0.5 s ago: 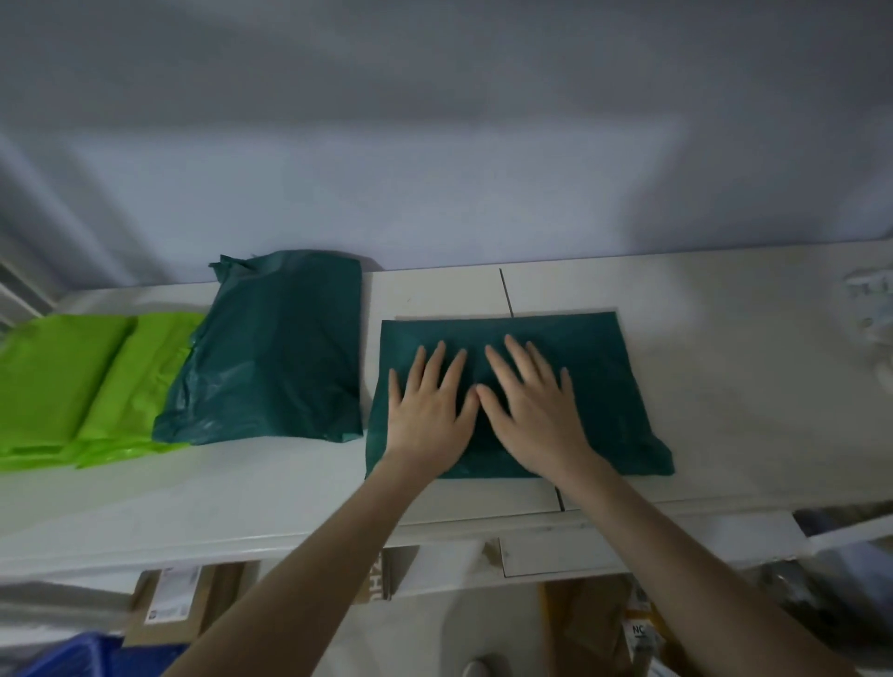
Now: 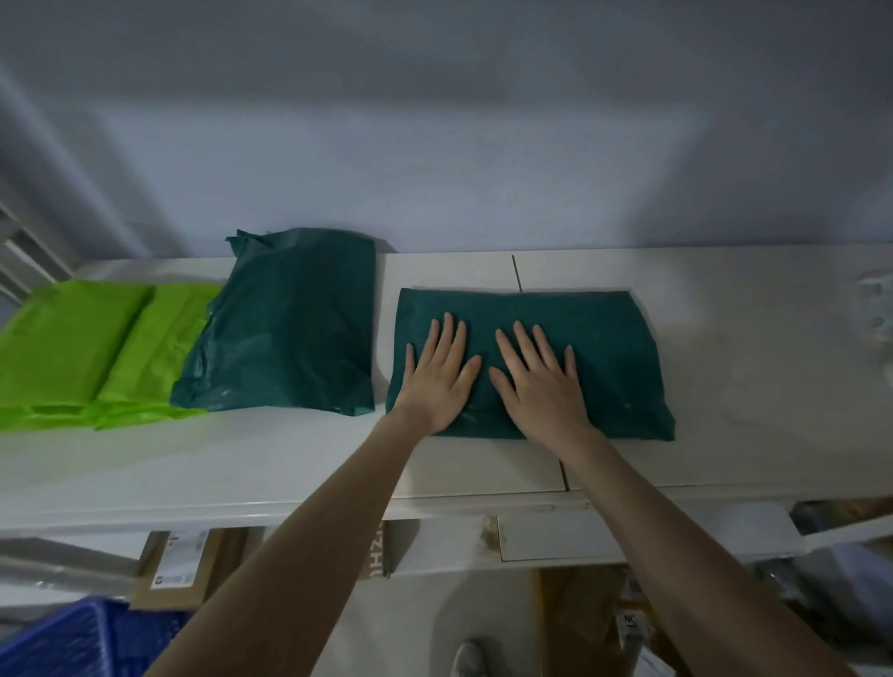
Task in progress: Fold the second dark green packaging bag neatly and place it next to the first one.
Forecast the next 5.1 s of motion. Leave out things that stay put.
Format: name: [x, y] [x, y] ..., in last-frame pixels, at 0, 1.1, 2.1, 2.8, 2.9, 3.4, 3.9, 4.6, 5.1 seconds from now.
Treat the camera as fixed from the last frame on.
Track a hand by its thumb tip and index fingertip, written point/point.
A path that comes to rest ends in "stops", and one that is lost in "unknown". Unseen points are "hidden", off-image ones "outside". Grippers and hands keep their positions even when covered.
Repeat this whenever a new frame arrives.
flat dark green packaging bag: [527, 363] [519, 372] [528, 371] [529, 365] [530, 366] [529, 366] [534, 367] [526, 390] [486, 329]
left hand: [474, 358]/[461, 320] [428, 455]/[420, 405] [468, 443]/[450, 407] [470, 445]/[456, 400] [470, 445]/[456, 400] [470, 446]/[456, 399] [465, 436]/[451, 391] [425, 365]/[404, 321] [412, 315]/[405, 277]
right hand: [492, 368]/[499, 328] [430, 469]/[437, 440] [545, 458]/[549, 426] [592, 452]/[601, 418] [595, 452]/[605, 418] [630, 446]/[647, 430] [672, 419]/[693, 420] [597, 339]/[609, 328] [544, 311]/[558, 287]

